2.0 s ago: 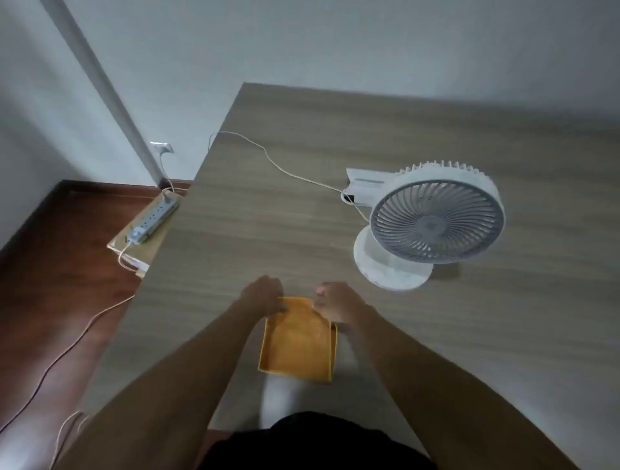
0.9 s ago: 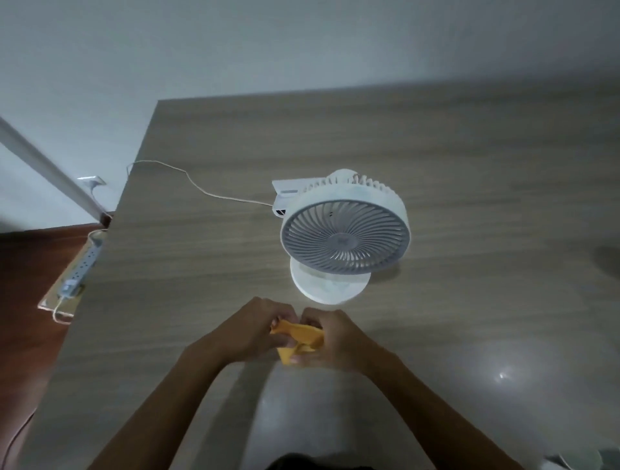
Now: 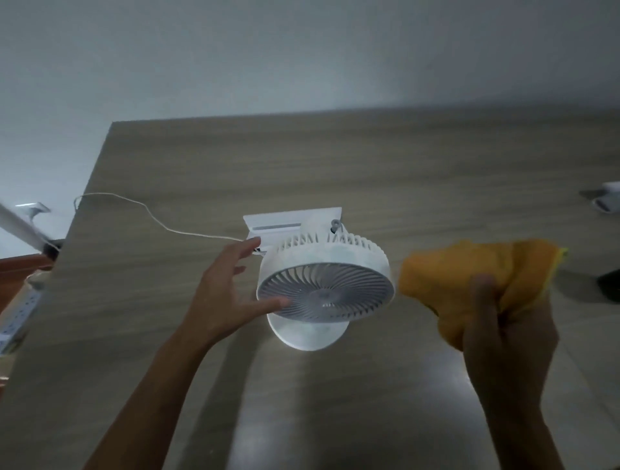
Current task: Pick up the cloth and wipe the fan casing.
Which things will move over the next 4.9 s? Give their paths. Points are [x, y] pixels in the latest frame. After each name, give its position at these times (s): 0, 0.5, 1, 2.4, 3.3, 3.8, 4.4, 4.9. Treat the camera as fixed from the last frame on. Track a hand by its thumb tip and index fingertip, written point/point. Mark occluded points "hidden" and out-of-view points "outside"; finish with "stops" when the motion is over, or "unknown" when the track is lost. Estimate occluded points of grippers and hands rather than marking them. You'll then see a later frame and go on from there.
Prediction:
orange cleaning cloth: [480, 283] [373, 253] [318, 254] [368, 256] [351, 264] [313, 256] [269, 284] [283, 261]
left hand: [290, 306]/[263, 239] [299, 291]/[284, 239] [284, 292]/[281, 270] [299, 300]/[284, 246] [339, 242]/[329, 209] [302, 249]/[304, 225] [252, 268]/[275, 259] [318, 247]/[320, 228]
right hand: [485, 278]/[478, 280] [369, 270]/[374, 245] [285, 273]/[289, 245] [341, 253]/[350, 234] [417, 252]/[407, 235] [385, 248]/[368, 247] [388, 251]/[368, 248] [383, 255]/[368, 253]

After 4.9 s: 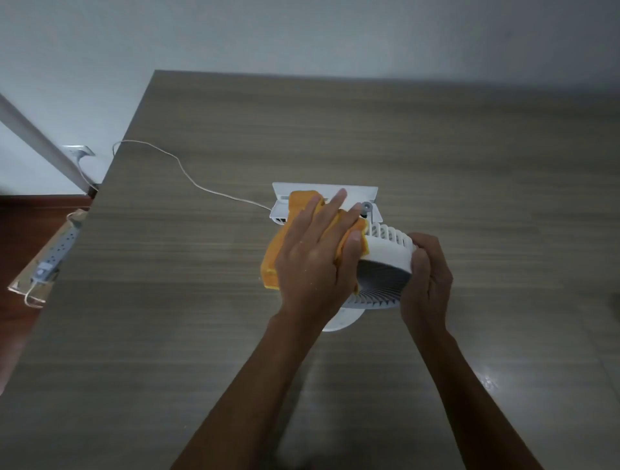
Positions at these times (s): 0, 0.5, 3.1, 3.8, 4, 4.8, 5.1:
orange cleaning cloth: [308, 237] [295, 250] [368, 259] [384, 272] [376, 293] [354, 251] [384, 289]
left hand: [348, 227]/[354, 206] [279, 236]/[287, 215] [389, 209]/[385, 164] [263, 200]/[301, 215] [261, 202]/[298, 217] [267, 204]/[302, 219] [268, 209]/[303, 228]
right hand: [421, 248]/[403, 242] [420, 247]/[402, 240] [445, 236]/[439, 219] [418, 259]/[407, 236] [402, 280]/[384, 271] [375, 231]/[377, 202] [420, 265]/[390, 260]

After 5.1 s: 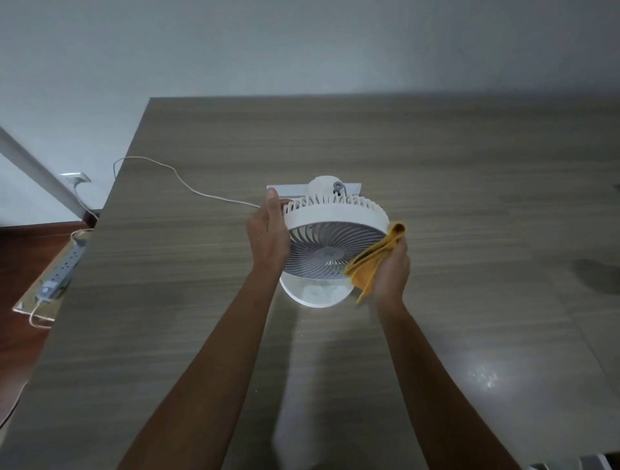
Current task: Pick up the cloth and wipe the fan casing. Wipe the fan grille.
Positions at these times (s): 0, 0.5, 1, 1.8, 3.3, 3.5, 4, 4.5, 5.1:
orange cleaning cloth: [373, 260] [359, 227] [368, 250] [301, 267] [331, 261] [320, 265] [312, 263] [326, 264] [338, 244]
left hand: [269, 190]/[300, 205] [264, 185]/[296, 205] [278, 232]/[286, 211] [268, 228]/[290, 216] [272, 235]/[293, 244] [273, 233]/[294, 244] [271, 233]/[293, 240] [274, 233]/[295, 225] [278, 238]/[296, 218]
right hand: [400, 234]/[376, 235] [368, 206]/[370, 185] [374, 244]/[381, 238] [298, 268]/[296, 261] [324, 254]/[327, 248] [316, 258]/[317, 254] [306, 257]/[307, 252] [320, 252]/[323, 251] [338, 235]/[332, 234]

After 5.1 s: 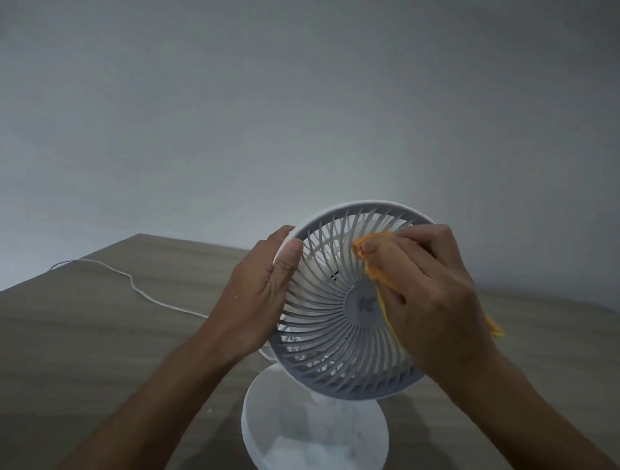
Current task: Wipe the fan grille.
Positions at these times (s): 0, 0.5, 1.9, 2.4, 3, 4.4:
orange cleaning cloth: [384, 271] [402, 252] [407, 269] [428, 253] [368, 292] [443, 355]
left hand: [294, 236]/[318, 234] [296, 235]/[318, 240] [302, 239]/[318, 244] [303, 236]/[324, 236] [295, 236]/[323, 246] [296, 239]/[306, 264]
right hand: [384, 252]/[374, 255] [383, 248]/[376, 264] [401, 220]/[390, 247] [432, 217]/[431, 190] [367, 296]/[361, 267] [454, 349]/[453, 315]

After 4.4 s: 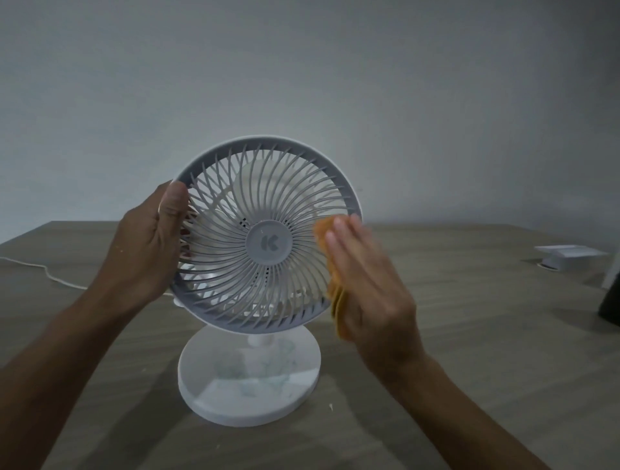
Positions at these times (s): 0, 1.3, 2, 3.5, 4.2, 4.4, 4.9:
orange cleaning cloth: [333, 271] [335, 267] [344, 268] [330, 310] [310, 318] [271, 300] [236, 337]
left hand: [173, 184]/[198, 210] [175, 180]/[210, 204] [176, 185]/[198, 212] [172, 183]/[202, 191] [172, 182]/[201, 200] [174, 182]/[203, 196] [172, 182]/[201, 201]
right hand: [343, 265]/[338, 235] [339, 243]/[337, 220] [341, 251]/[344, 226] [323, 291]/[325, 281] [304, 290]/[302, 283] [257, 277]/[263, 263] [224, 318]/[229, 305]

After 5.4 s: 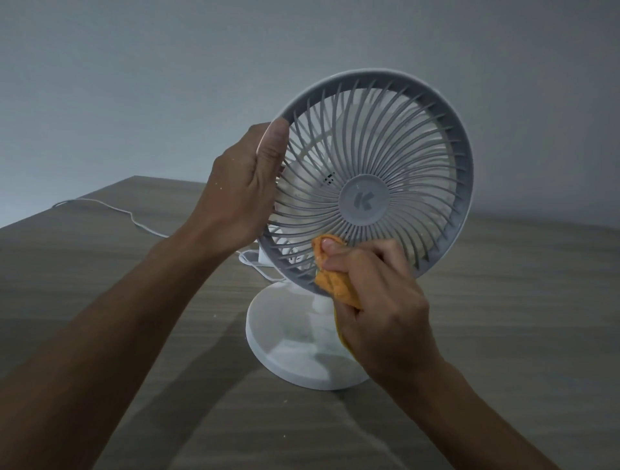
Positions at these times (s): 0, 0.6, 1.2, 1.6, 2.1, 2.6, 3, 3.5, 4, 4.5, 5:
orange cleaning cloth: [335, 281] [334, 283] [445, 282] [435, 291] [404, 293] [412, 289] [422, 271] [415, 279] [488, 250] [416, 273] [397, 282]
right hand: [334, 254]/[334, 253] [330, 252]/[326, 248] [439, 251]/[448, 246] [428, 259]/[436, 257] [396, 261]/[402, 243] [415, 250]/[415, 228] [420, 238]/[418, 232] [419, 252]/[418, 227] [495, 192]/[517, 170] [419, 239]/[416, 226] [395, 236]/[402, 221]

